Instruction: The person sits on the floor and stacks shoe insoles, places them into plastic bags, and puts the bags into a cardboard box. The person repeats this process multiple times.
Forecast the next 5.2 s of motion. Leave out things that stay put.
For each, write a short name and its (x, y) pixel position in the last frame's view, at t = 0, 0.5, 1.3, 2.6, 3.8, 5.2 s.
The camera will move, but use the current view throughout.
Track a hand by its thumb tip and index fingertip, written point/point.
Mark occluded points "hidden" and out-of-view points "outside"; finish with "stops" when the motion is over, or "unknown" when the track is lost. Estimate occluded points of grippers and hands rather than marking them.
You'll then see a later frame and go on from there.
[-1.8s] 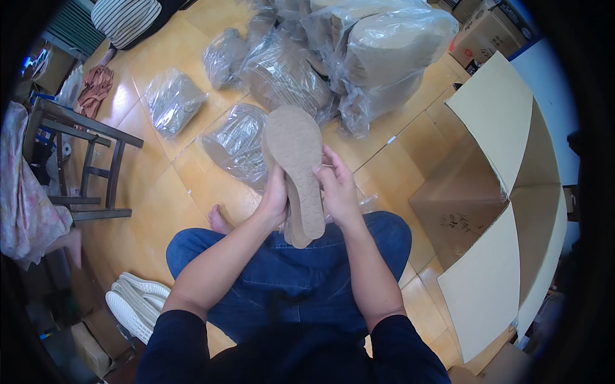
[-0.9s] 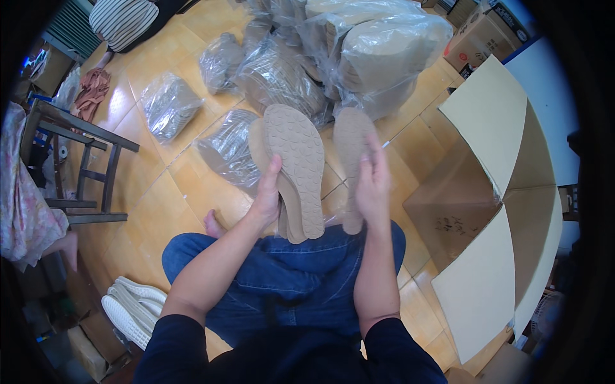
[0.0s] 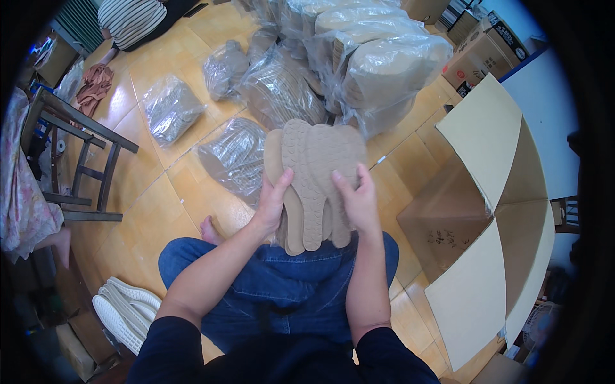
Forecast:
thick stack of tan insoles: (297, 184) (298, 184) (273, 175) (281, 196) (286, 174) (285, 172)
small bunch of tan insoles: (344, 178) (339, 170) (335, 179) (335, 187) stops
tan flower-embossed insole: hidden hidden hidden hidden (326, 177) (418, 175)
left hand: (287, 170)/(288, 156) (289, 170)/(282, 155) (270, 154)/(260, 149) (281, 169)/(298, 176) (270, 169)/(278, 158) (258, 159)/(292, 162)
right hand: (335, 174)/(342, 157) (317, 181)/(322, 172) (336, 166)/(353, 151) (304, 186)/(295, 172) (329, 166)/(321, 155) (440, 172)/(438, 145)

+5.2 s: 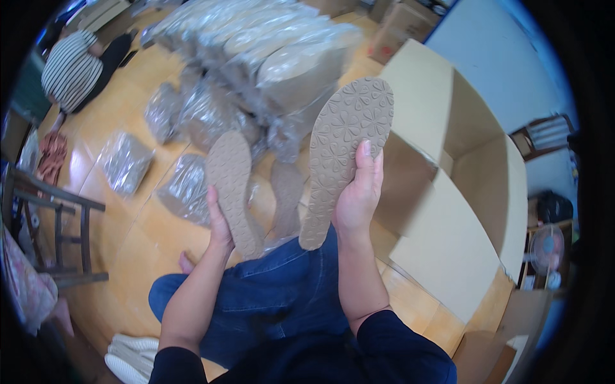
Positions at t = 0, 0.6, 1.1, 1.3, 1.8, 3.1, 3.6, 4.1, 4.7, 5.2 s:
thick stack of tan insoles: (234, 192) (223, 194) (251, 214) (264, 219) (261, 221) (212, 164) (223, 182) (234, 190) (251, 210) (257, 208)
tan flower-embossed insole: (342, 156) (380, 204) (342, 220) (317, 229) (311, 227) (241, 263) outside hidden hidden hidden
left hand: (206, 187)/(239, 181) (189, 194)/(227, 181) (223, 208)/(258, 198) (245, 218)/(260, 197) (240, 216)/(260, 197) (206, 193)/(235, 189) (204, 181)/(224, 170) (215, 189)/(237, 177) (234, 209)/(250, 193) (248, 212)/(241, 188)
right hand: (361, 146)/(353, 123) (426, 195)/(401, 157) (362, 207)/(365, 178) (325, 221)/(345, 190) (323, 233)/(349, 191) (247, 260)/(244, 217) outside (311, 146)/(304, 122) (272, 225)/(283, 198) (308, 212)/(312, 183)

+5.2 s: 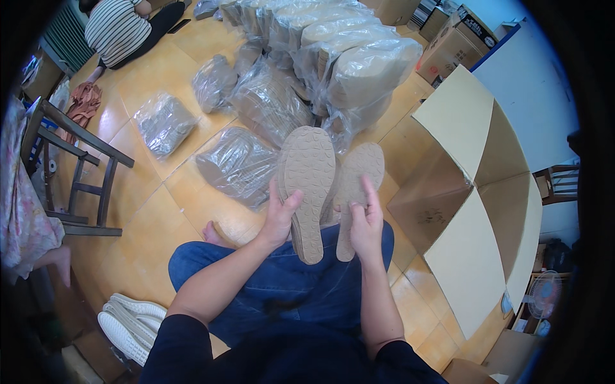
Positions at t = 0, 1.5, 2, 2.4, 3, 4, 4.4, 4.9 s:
thick stack of tan insoles: (306, 190) (299, 198) (298, 196) (294, 196) (293, 193) (296, 191) (286, 186) (283, 186)
small bunch of tan insoles: (357, 192) (445, 197) (349, 200) (334, 203) (329, 200) (331, 204) (324, 204) (323, 200)
left hand: (298, 191)/(291, 168) (278, 184)/(302, 182) (289, 189)/(300, 172) (301, 195)/(294, 174) (301, 192)/(288, 175) (302, 198)/(286, 174) (294, 197)/(281, 167) (291, 200)/(274, 164)
right hand: (352, 203)/(359, 178) (444, 215)/(455, 201) (350, 218)/(361, 201) (334, 222)/(344, 205) (330, 216)/(340, 200) (329, 221)/(340, 206) (325, 218)/(335, 201) (323, 219)/(335, 202)

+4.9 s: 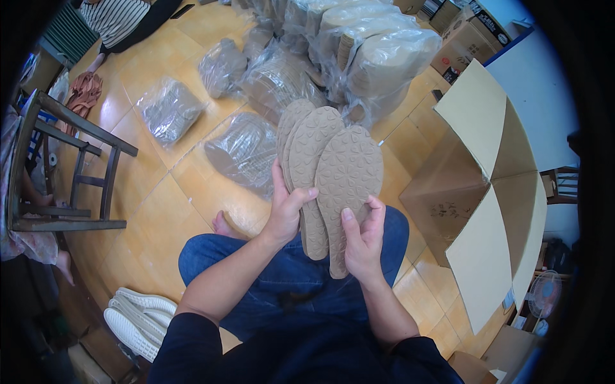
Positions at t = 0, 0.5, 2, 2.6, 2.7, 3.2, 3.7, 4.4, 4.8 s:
thick stack of tan insoles: (303, 176) (299, 177) (321, 182) (320, 184) (315, 187) (315, 182) (261, 145) (283, 148) (341, 172)
small bunch of tan insoles: (345, 192) (345, 192) (357, 183) (380, 188) (345, 194) (357, 193) (324, 179) (336, 165) hidden
left hand: (312, 191)/(293, 152) (310, 184)/(292, 153) (322, 179)/(308, 156) (293, 161)/(317, 155) (300, 164)/(312, 155) (309, 169)/(301, 152) (229, 132)/(257, 123) (266, 141)/(260, 128) (326, 186)/(320, 155)
right hand: (345, 212)/(357, 194) (339, 217)/(353, 197) (354, 187)/(385, 162) (386, 180)/(377, 170) (360, 183)/(353, 172) (368, 189)/(365, 175) (323, 175)/(326, 166) (326, 167)/(339, 155) (326, 191)/(363, 156)

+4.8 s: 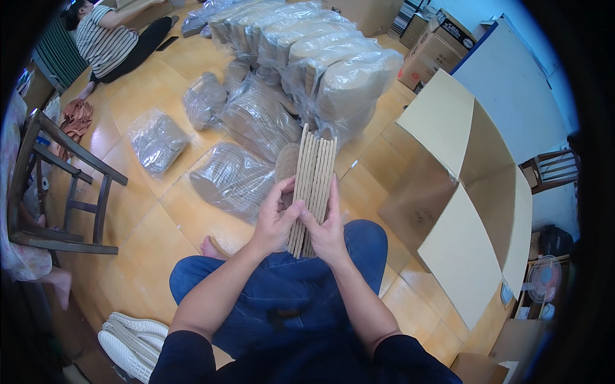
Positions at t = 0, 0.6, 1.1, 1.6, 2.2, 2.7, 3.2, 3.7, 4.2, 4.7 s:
thick stack of tan insoles: (312, 190) (308, 198) (310, 200) (299, 199) (297, 198) (293, 195) (301, 196) (302, 200) (295, 198) (264, 180)
small bunch of tan insoles: hidden hidden hidden hidden (336, 180) (344, 180) (336, 180) (340, 188) (351, 193) (340, 187)
left hand: (300, 203)/(293, 177) (303, 202)/(292, 178) (260, 186)/(285, 176) (290, 192)/(289, 176) (289, 188)/(286, 175) (286, 189)/(286, 175) (291, 193)/(287, 177) (289, 191)/(289, 178) (288, 189)/(288, 178) (259, 170)/(257, 163)
right hand: (300, 208)/(333, 174) (303, 218)/(322, 183) (341, 207)/(328, 191) (323, 193)/(317, 185) (328, 196)/(333, 187) (353, 190)/(360, 182) (318, 202)/(329, 189) (328, 201)/(336, 190) (348, 192)/(357, 176) (351, 179)/(351, 177)

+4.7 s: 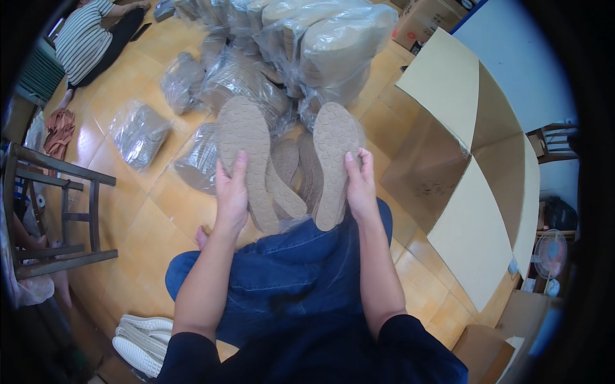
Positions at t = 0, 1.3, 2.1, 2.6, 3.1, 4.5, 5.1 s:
thick stack of tan insoles: (249, 163) (260, 168) (236, 161) (254, 168) (270, 175) hidden (293, 183)
small bunch of tan insoles: (336, 161) (456, 164) (314, 163) (316, 167) (307, 172) (307, 172) hidden
tan flower-embossed insole: hidden hidden hidden (323, 157) (341, 176) (320, 161) hidden
left hand: (241, 153)/(240, 144) (244, 159)/(246, 149) (218, 151)/(225, 142) (234, 156)/(239, 148) (243, 161)/(254, 153) unknown
right hand: (348, 153)/(347, 149) (477, 165)/(471, 144) (328, 151)/(326, 153) (339, 148)/(337, 153) (363, 175)/(360, 168) (304, 179)/(336, 156) (321, 170)/(326, 158)

